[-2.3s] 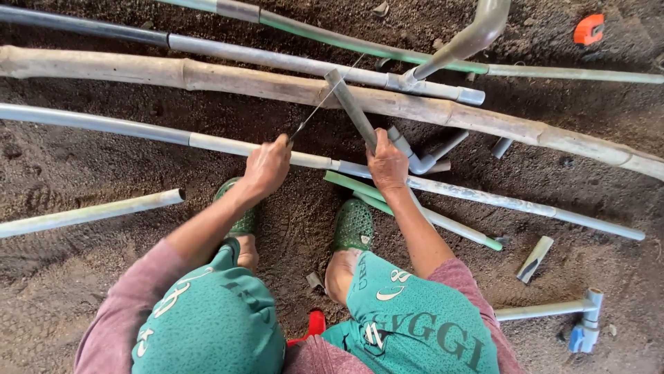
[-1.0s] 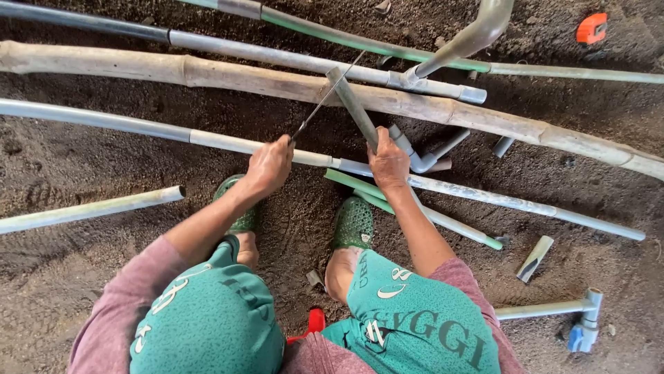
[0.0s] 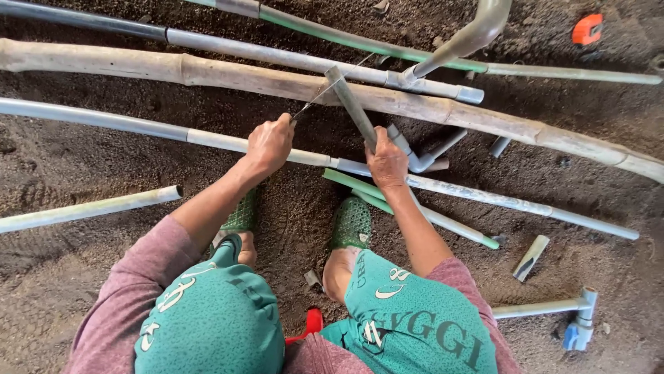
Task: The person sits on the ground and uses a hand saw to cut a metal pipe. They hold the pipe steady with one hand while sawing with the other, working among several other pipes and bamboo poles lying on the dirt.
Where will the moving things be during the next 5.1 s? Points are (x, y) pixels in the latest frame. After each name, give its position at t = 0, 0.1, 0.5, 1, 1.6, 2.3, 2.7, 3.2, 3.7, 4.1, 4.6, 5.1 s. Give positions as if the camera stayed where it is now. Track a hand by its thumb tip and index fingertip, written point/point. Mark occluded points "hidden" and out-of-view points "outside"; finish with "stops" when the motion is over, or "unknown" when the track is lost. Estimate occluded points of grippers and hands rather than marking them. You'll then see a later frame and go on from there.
left hand: (294, 129)/(288, 133) (295, 134)/(290, 138) (297, 129)/(291, 136) (292, 136)/(288, 143) (289, 140)/(287, 148) (292, 134)/(289, 140) (293, 133)/(289, 140) (291, 139)/(289, 146) (289, 141)/(288, 149) (290, 133)/(288, 142) (288, 140)/(285, 150) (289, 142)/(286, 149)

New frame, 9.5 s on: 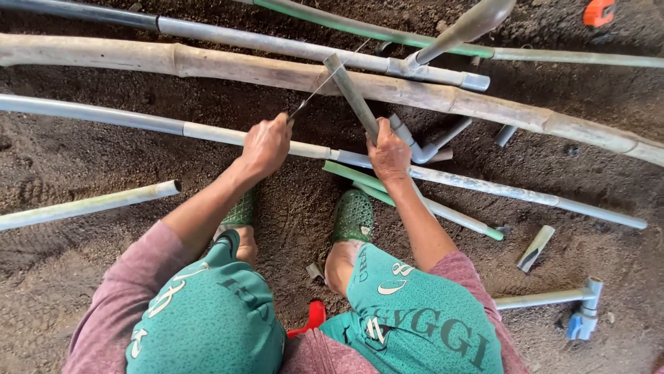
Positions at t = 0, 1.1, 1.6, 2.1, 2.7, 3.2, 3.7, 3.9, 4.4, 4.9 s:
left hand: (290, 126)/(284, 134) (286, 140)/(282, 146) (285, 135)/(283, 144) (286, 131)/(283, 140) (291, 125)/(287, 134) (286, 128)/(281, 137) (284, 135)/(280, 145) (285, 130)/(282, 140) stops

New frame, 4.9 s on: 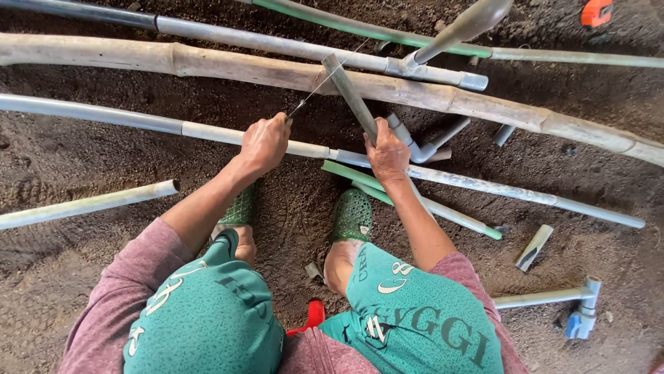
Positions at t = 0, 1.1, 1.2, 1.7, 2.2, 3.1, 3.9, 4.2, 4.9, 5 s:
small hand saw: (316, 88) (311, 97) (310, 99) (312, 92) (313, 92) (316, 90) (312, 93) (310, 100) stops
left hand: (287, 125)/(284, 133) (283, 137)/(277, 147) (281, 134)/(278, 145) (280, 130)/(278, 141) (284, 131)/(281, 140) (286, 129)/(281, 141) (281, 131)/(277, 143) (281, 137)/(278, 150) stops

